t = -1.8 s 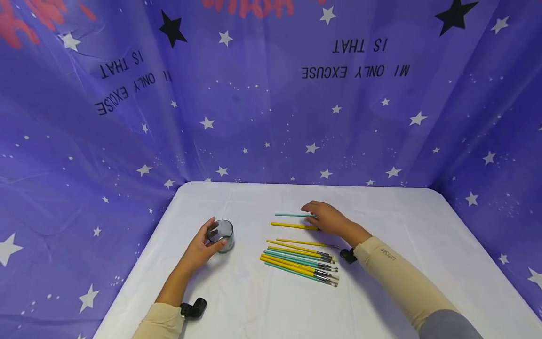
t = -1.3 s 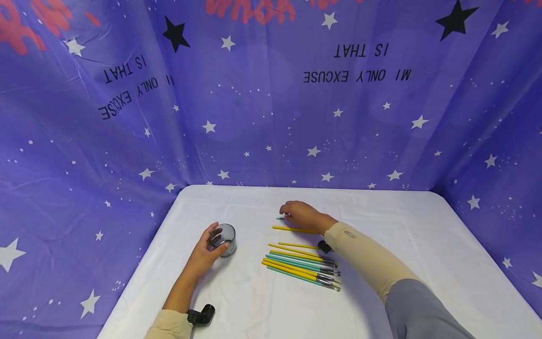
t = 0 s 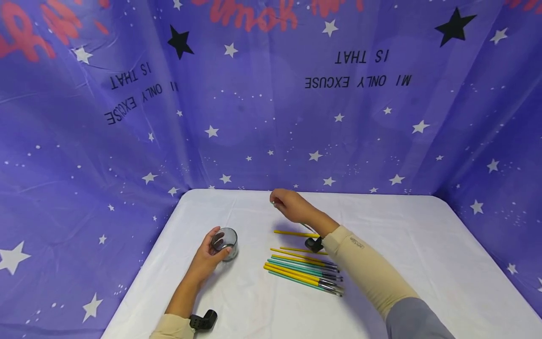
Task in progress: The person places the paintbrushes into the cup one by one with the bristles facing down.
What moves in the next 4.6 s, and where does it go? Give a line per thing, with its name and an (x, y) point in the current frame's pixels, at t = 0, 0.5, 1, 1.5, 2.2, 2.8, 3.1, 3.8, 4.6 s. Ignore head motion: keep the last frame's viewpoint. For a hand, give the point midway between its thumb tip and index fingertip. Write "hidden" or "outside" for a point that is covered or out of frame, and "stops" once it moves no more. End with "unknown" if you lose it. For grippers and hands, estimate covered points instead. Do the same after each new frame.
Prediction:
thin teal paintbrush: hidden (272, 218) (261, 213) (252, 217) (242, 231) stops
thick yellow paintbrush: (304, 234) (304, 234) (304, 234) (304, 234) (304, 234) (304, 234) (304, 234) (279, 233) (278, 218)
right hand: (272, 205) (268, 193) (276, 189) (273, 199) (258, 217) (258, 230) (271, 231) (282, 233) (279, 218)

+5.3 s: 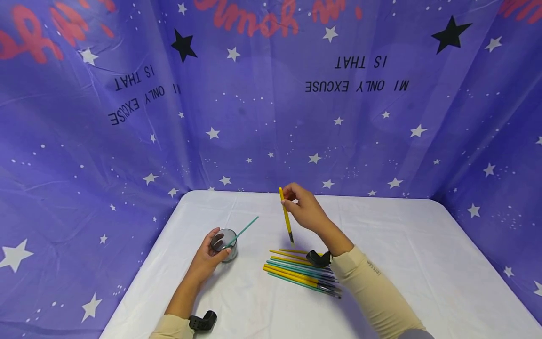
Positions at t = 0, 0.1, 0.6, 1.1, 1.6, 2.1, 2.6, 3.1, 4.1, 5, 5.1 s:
thick yellow paintbrush: (286, 216) (284, 217) (268, 214) (253, 222) (241, 231) stops
thin yellow paintbrush: (303, 251) (303, 251) (303, 251) (303, 251) (303, 251) (303, 251) (303, 251) (278, 246) (293, 236) (273, 218) (271, 217)
right hand: (281, 200) (283, 198) (282, 196) (268, 209) (252, 222) (262, 237) (281, 249) (283, 250) (277, 218) (288, 199) (288, 199)

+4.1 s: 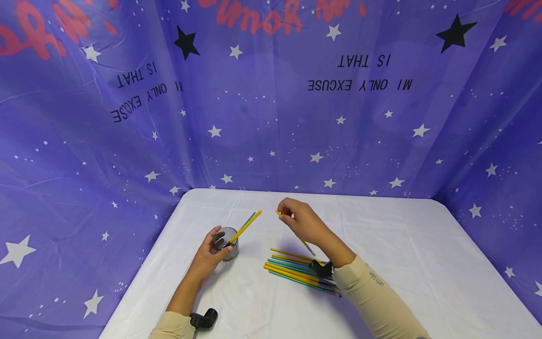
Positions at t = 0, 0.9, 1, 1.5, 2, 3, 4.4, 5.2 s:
thin yellow paintbrush: (298, 235) (277, 217) (274, 216) (257, 222) (244, 230) stops
thin yellow paintbrush: (300, 256) (300, 256) (300, 256) (300, 256) (300, 256) (300, 256) (278, 229) (274, 227)
right hand: (279, 217) (290, 198) (290, 198) (278, 207) (258, 219) (275, 246) (275, 231) (277, 207)

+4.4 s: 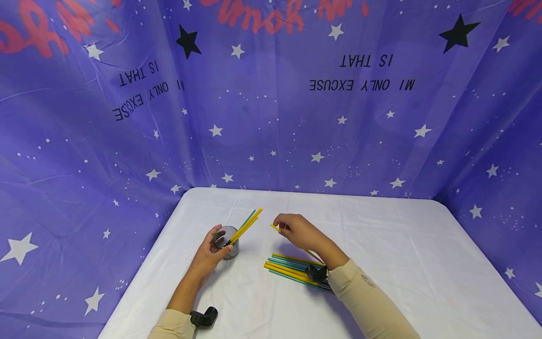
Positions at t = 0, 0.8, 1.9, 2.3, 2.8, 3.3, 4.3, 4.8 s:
thin yellow paintbrush: (279, 229) (275, 227) (251, 224) (245, 230) stops
medium yellow paintbrush: (304, 261) (304, 261) (304, 261) (304, 261) (304, 261) (304, 261) (279, 255) (278, 242)
right hand: (276, 230) (278, 206) (261, 215) (252, 224) (254, 242) (276, 250) (280, 257) (278, 242)

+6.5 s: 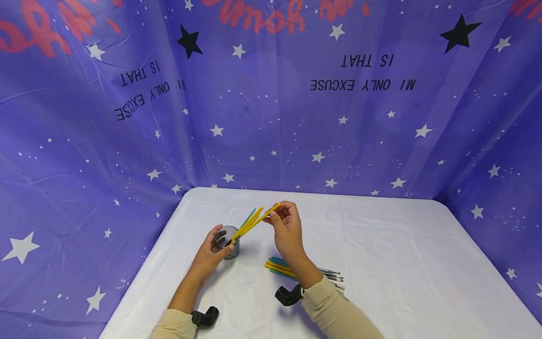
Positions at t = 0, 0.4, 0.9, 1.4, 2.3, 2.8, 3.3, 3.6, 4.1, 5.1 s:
medium yellow paintbrush: (257, 221) (248, 229) (244, 231) stops
teal paintbrush: (281, 260) (281, 260) (281, 260) (281, 260) (276, 261) (277, 261) (277, 259) (275, 251) (271, 234) (263, 228)
right hand: (272, 210) (259, 220) (252, 234) (270, 249) (277, 261) (277, 262) (277, 261) (277, 253) (271, 235) (274, 212)

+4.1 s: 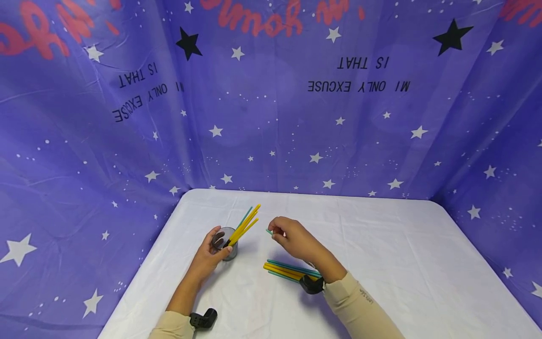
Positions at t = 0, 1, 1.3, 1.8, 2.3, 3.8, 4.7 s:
teal paintbrush: (273, 234) (264, 228) (258, 224) (249, 230) (243, 235) stops
teal paintbrush: (299, 269) (299, 269) (299, 269) (299, 269) (299, 269) (276, 261) (274, 253)
right hand: (270, 236) (274, 213) (277, 210) (265, 218) (252, 229) (278, 264) (277, 257)

